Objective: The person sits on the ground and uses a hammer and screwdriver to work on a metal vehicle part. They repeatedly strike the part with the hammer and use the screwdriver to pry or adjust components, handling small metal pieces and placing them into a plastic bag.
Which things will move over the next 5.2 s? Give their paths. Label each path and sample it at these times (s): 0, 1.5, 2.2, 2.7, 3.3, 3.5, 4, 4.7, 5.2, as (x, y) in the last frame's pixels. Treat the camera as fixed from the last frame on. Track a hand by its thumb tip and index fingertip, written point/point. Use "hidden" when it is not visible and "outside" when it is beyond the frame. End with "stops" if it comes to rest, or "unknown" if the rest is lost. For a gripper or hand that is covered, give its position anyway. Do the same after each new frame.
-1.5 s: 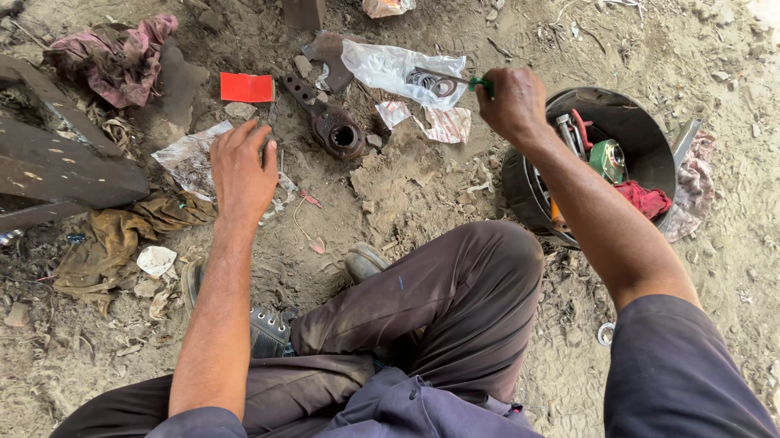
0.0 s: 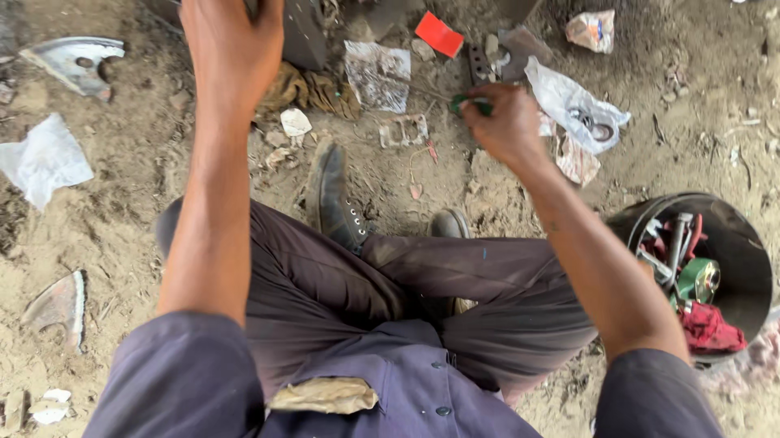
green-handled screwdriver: (451, 101) (373, 73) (284, 156) (321, 113) (243, 139) (233, 127) (306, 99) (407, 60) hidden
mustard-brown rag: (305, 92) (305, 92) (251, 85) (263, 85) (251, 78) (244, 76) (280, 95) (314, 83) (314, 83)
small white scrap: (295, 122) (295, 122) (196, 178) (171, 204) stops
left hand: outside (379, 178)/(361, 175) (246, 117)/(237, 125) (193, 87)/(196, 103) (179, 84)/(184, 95) (173, 77)/(177, 86) (183, 80)/(188, 92) (212, 88)/(213, 92) (226, 91)/(228, 100)
right hand: (467, 106)/(466, 98) (383, 82)/(380, 70) (297, 163)/(287, 144) (323, 116)/(329, 112) (238, 142)/(241, 139) (239, 132)/(231, 120) (348, 102)/(346, 96) (407, 69)/(405, 56) (402, 14)/(404, 21)

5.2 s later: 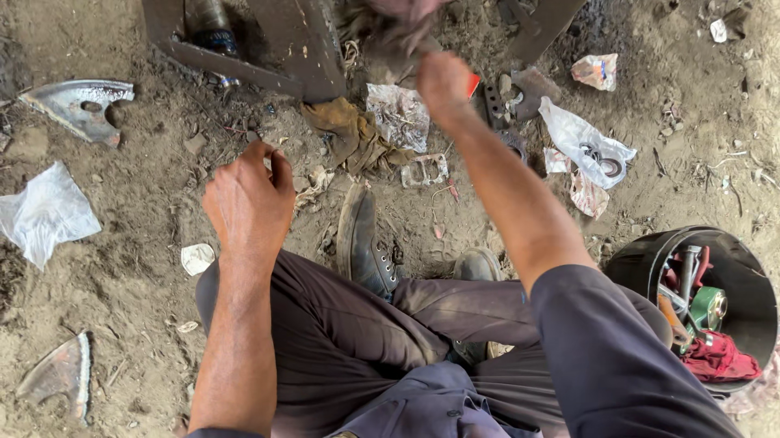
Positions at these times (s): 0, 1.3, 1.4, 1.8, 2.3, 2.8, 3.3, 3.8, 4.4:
green-handled screwdriver: hidden hidden hidden (598, 65) (576, 60) (553, 54) (517, 75) (456, 92) (363, 117)
dirty pink rag: (400, 22) (484, 28) (487, 34) (540, 53) (556, 58) (525, 34) (492, 76) (404, 168) (436, 214)
left hand: (273, 155)/(273, 162) (293, 162)/(283, 161) (292, 159)/(284, 166) (288, 162)/(283, 168) (284, 161)/(278, 166) (290, 161)/(284, 166) (295, 161)/(290, 169) (369, 197)/(356, 142) (378, 136)/(371, 131)
right hand: (431, 62)/(430, 68) (528, 70)/(535, 62) (548, 85)/(555, 75) (610, 89)/(613, 84) (699, 79)/(691, 84) (557, 58)/(556, 48) (524, 79)/(521, 73) (400, 174)/(412, 170) (471, 165)/(473, 135)

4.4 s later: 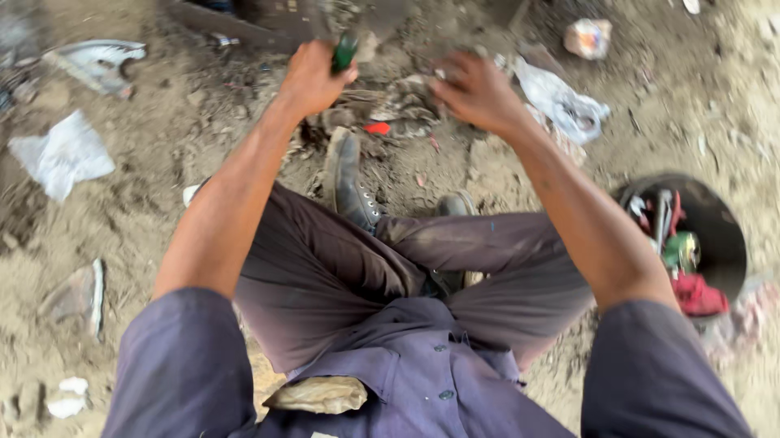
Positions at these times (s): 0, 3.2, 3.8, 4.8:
green-handled screwdriver: (342, 51) outside outside (221, 25)
mustard-brown rag: (337, 67) (337, 67) (337, 67) (261, 61)
left hand: (356, 69)/(350, 65) outside outside (246, 29)/(240, 21)
right hand: (434, 82)/(437, 60) (464, 155)/(459, 149) (446, 160)/(442, 151) (448, 159)/(442, 146)

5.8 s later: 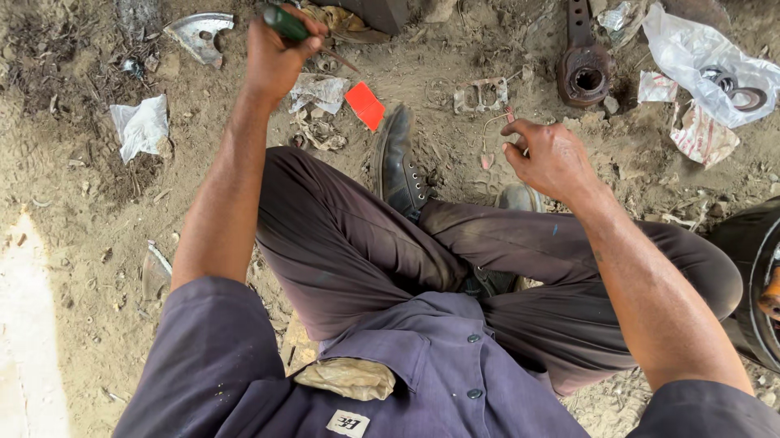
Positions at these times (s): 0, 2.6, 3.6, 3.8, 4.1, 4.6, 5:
green-handled screwdriver: (307, 39) hidden (147, 255) (63, 326) (116, 234) (444, 79) (458, 51)
empty white plastic bag: (141, 127) hidden (96, 290) stops
right hand: (508, 147)/(509, 130) (525, 154)/(524, 140) (519, 152)/(523, 144) (500, 161)/(509, 146) (492, 164)/(494, 149) (521, 140)/(519, 126) (548, 108)/(554, 90)

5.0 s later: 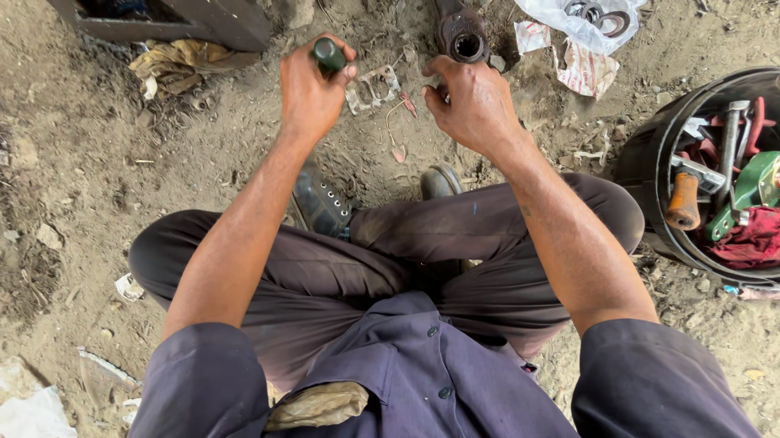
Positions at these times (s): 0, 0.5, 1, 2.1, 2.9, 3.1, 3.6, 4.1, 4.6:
green-handled screwdriver: (328, 55) (305, 30) (320, 7) (431, 119) (504, 47) (529, 44) (574, 19) outside outside
metal cover plate with holes: (372, 89) (374, 61) outside outside stops
left hand: (349, 67)/(351, 60) (332, 30)/(329, 20) (345, 5)/outside (387, 111)/(432, 63) (365, 116)/(357, 64) (364, 116)/(358, 66) (399, 69)/(396, 51) outside outside
right hand: (432, 92)/(432, 72) (432, 92)/(431, 72) (449, 71)/(452, 52) (430, 81)/(415, 90) (501, 60)/(508, 36) (534, 58)/(536, 36) (580, 31)/(592, 2) (693, 2)/outside (693, 6)/outside

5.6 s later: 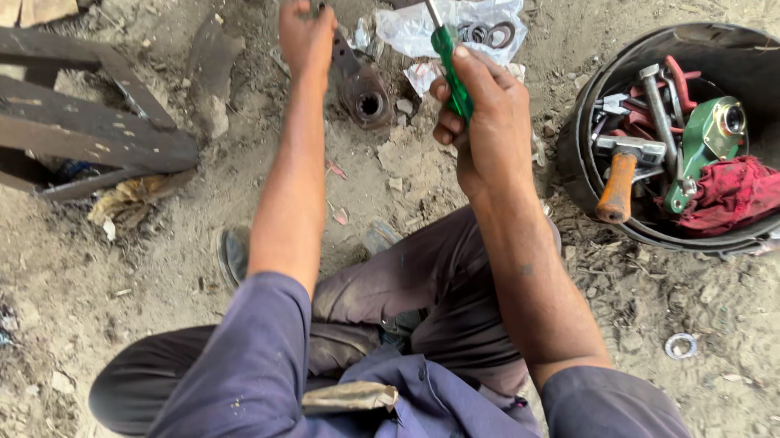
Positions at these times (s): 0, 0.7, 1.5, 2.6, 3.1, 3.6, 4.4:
green-handled screwdriver: (442, 36) (444, 31) hidden hidden hidden (278, 199) (399, 185)
rusty metal slack adjuster: (360, 88) (360, 88) hidden hidden hidden (292, 180) (309, 142)
left hand: (327, 5)/(314, 6) (348, 24)/(323, 26) (318, 135)/(311, 128) (312, 159)/(306, 147) unknown
right hand: (464, 51)/(446, 53) (465, 49)/(444, 49) (366, 122)/(365, 101) (206, 273)/(201, 246) unknown

